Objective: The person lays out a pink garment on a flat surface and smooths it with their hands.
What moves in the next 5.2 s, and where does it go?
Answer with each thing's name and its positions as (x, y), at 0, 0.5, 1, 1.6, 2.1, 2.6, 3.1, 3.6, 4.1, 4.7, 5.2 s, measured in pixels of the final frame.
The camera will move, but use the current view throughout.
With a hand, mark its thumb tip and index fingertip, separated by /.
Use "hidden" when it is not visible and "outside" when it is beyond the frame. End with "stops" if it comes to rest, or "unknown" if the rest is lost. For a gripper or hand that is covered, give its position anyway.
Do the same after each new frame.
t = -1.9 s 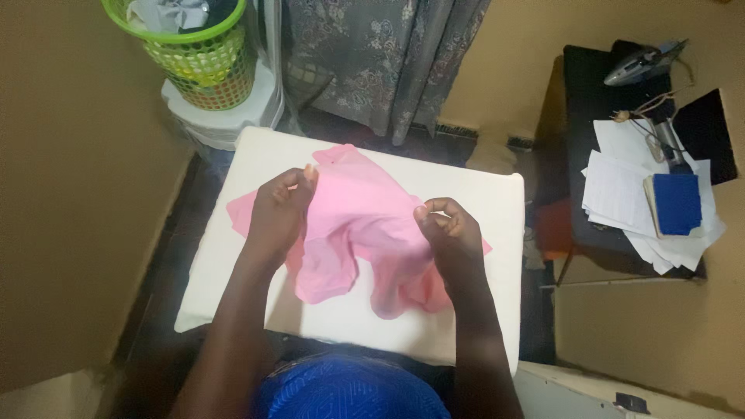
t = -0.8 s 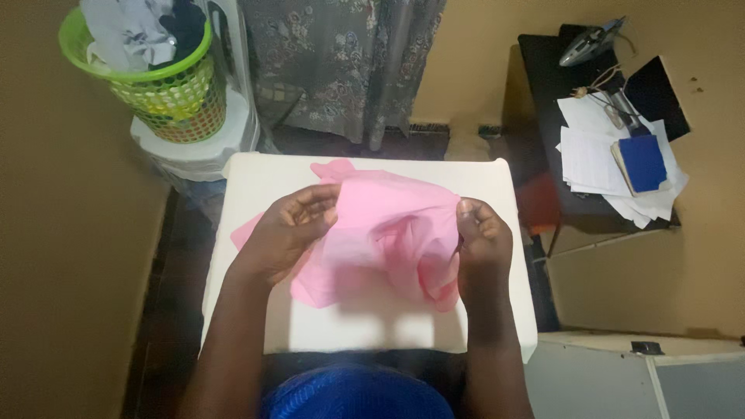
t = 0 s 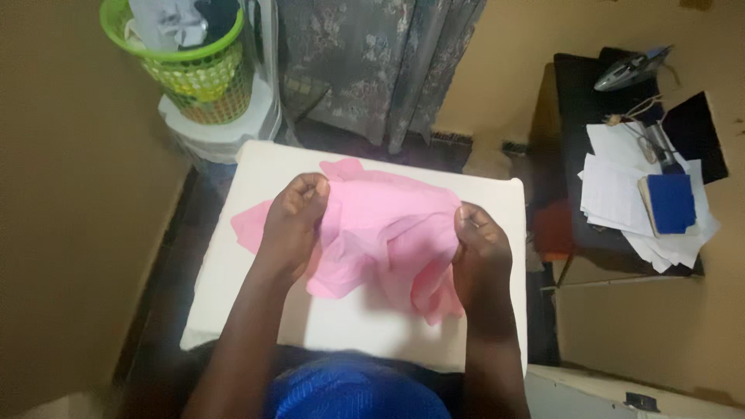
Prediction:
pink shirt: (375, 233) (380, 237) (360, 236) (368, 233) (380, 242) (386, 239) (376, 233) (364, 235) (365, 242) (368, 229) (363, 248)
left hand: (328, 186)/(330, 181) (344, 204)/(341, 203) (339, 185)/(333, 188) (352, 210)/(345, 193) (354, 191)/(346, 202) (338, 181)/(336, 205) (319, 166)/(338, 182) (317, 166)/(331, 184) (369, 235)/(371, 190) (292, 212)/(290, 206) (324, 180)/(344, 179)
right hand: (461, 208)/(445, 205) (457, 214)/(458, 204) (392, 225)/(395, 223) (444, 217)/(428, 218) (426, 220)/(423, 217) (457, 206)/(435, 209) (445, 217)/(431, 225) (429, 224)/(428, 241) (385, 248)/(413, 187) (410, 258)/(400, 246) (347, 348)/(338, 321)

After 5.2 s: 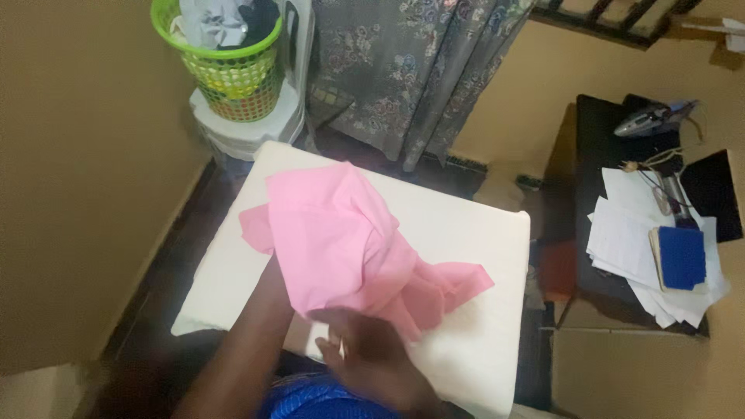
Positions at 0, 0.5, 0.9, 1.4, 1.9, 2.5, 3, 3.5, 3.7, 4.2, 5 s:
pink shirt: (355, 250) (342, 228) (346, 231) (363, 234) (380, 240) (370, 235) (357, 228) (365, 248) (369, 246) (369, 235) (364, 233)
left hand: (326, 178)/(347, 180) (312, 168)/(346, 174) (260, 160)/(334, 181) (324, 188)/(329, 209) (357, 204)/(345, 209) (357, 214)/(360, 211) (305, 169)/(306, 160) (308, 163)/(335, 161) (314, 174)/(321, 164) (351, 199)/(354, 178) (338, 187)/(344, 192)
right hand: (326, 347)/(321, 319) (411, 238)/(412, 215) (409, 219)/(439, 199) (439, 223)/(453, 203) (447, 221)/(469, 193) (390, 215)/(432, 167) (405, 276)/(406, 272) (441, 312)/(437, 318) (465, 316)/(457, 321) (405, 262)/(415, 240) (397, 248)/(392, 259)

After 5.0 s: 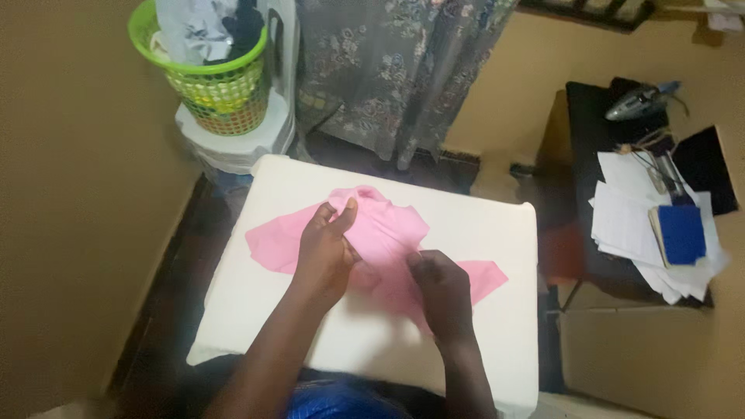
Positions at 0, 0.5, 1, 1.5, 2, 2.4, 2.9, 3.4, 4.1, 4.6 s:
pink shirt: (378, 244) (373, 245) (376, 245) (390, 251) (401, 244) (400, 243) (387, 245) (375, 243) (398, 250) (407, 243)
left hand: (349, 202)/(354, 204) (367, 203)/(348, 169) (363, 183)/(355, 166) (382, 205)/(355, 193) (401, 239)/(391, 237) (401, 243)/(395, 244) (382, 232)/(378, 244) (354, 212)/(357, 229) (389, 224)/(373, 204) (413, 244)/(400, 224)
right hand: (412, 256)/(408, 267) (412, 262)/(407, 267) (398, 268)/(401, 271) (426, 233)/(421, 231) (423, 226)/(423, 240) (430, 226)/(427, 219) (430, 224)/(425, 223) (429, 236)/(425, 249) (454, 231)/(441, 230) (454, 241)/(438, 248)

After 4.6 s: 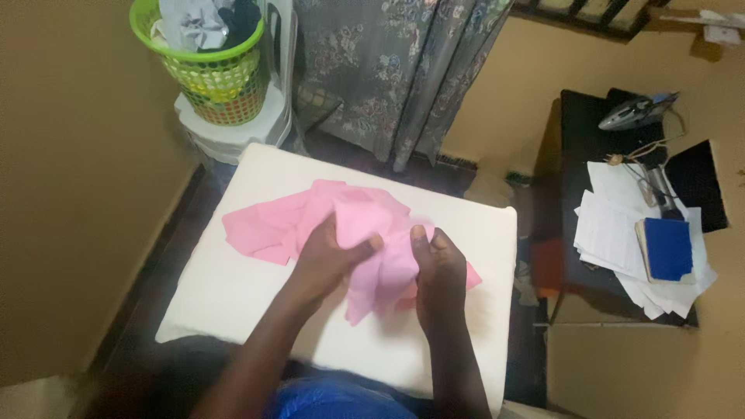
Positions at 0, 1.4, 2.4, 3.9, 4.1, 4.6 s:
pink shirt: (372, 233) (342, 235) (359, 241) (353, 230) (348, 225) (359, 233)
left hand: (375, 233)/(368, 215) (340, 224)/(345, 204) (351, 212)/(361, 213) (344, 206)/(357, 211) (339, 201)/(352, 197) (350, 216)/(360, 212)
right hand: (418, 233)/(404, 240) (377, 228)/(361, 228) (379, 233)/(373, 232) (390, 223)/(375, 221) (362, 233)/(362, 224) (400, 226)/(386, 221)

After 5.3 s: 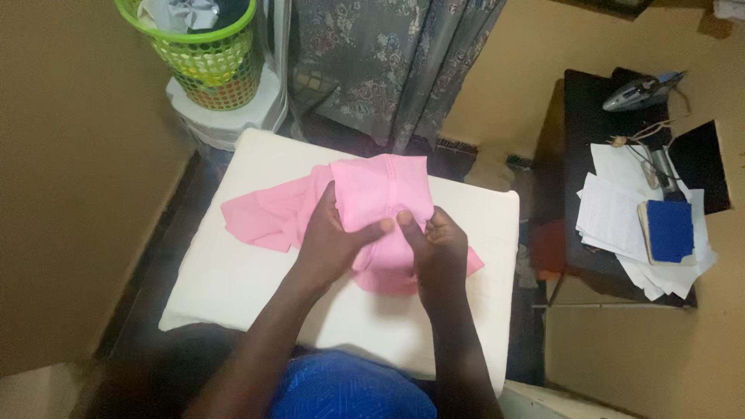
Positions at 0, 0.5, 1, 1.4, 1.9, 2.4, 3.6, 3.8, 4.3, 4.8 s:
pink shirt: (372, 218) (379, 233) (379, 228) (363, 220) (359, 222) (365, 224) (406, 239) (407, 239) (388, 228) (363, 222)
left hand: (386, 219)/(368, 184) (374, 211)/(372, 217) (385, 265)/(392, 204) (353, 197)/(359, 201) (370, 240)/(365, 199) (321, 183)/(342, 188) (398, 229)/(406, 234) (391, 219)/(407, 227) (373, 196)/(386, 200) (378, 241)/(368, 214)
right hand: (403, 215)/(399, 210) (424, 209)/(408, 199) (413, 204)/(416, 215) (379, 239)/(419, 199) (412, 208)/(414, 205) (427, 214)/(403, 211) (469, 224)/(464, 226) (476, 222)/(467, 223) (433, 221)/(422, 222) (414, 214)/(408, 218)

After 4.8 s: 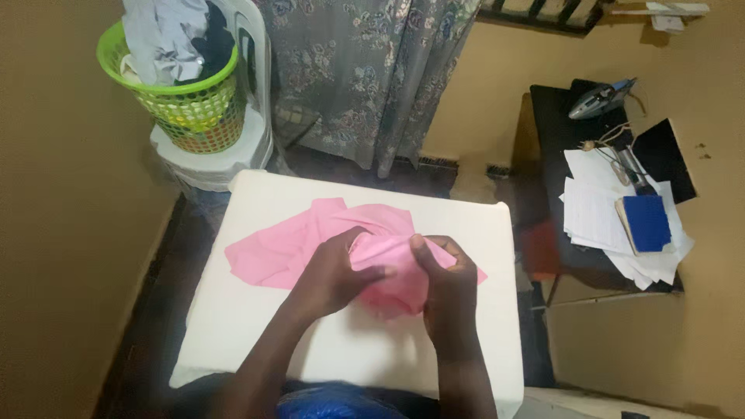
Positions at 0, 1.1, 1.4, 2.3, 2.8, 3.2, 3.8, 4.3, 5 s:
pink shirt: (370, 251) (384, 240) (394, 249) (393, 247) (373, 244) (363, 250) (364, 254) (354, 258) (391, 257)
left hand: (387, 269)/(373, 243) (353, 223)/(366, 235) (360, 233)/(379, 248) (373, 215)/(382, 207) (350, 203)/(361, 199) (356, 232)/(353, 229) (360, 255)/(361, 254) (323, 217)/(338, 220) (372, 257)/(375, 275)
right hand: (420, 239)/(413, 243) (447, 249)/(467, 217) (453, 247)/(461, 224) (403, 283)/(445, 220) (423, 258)/(402, 258) (416, 246)/(403, 255) (437, 244)/(414, 249) (396, 259)/(389, 262) (490, 222)/(456, 214)

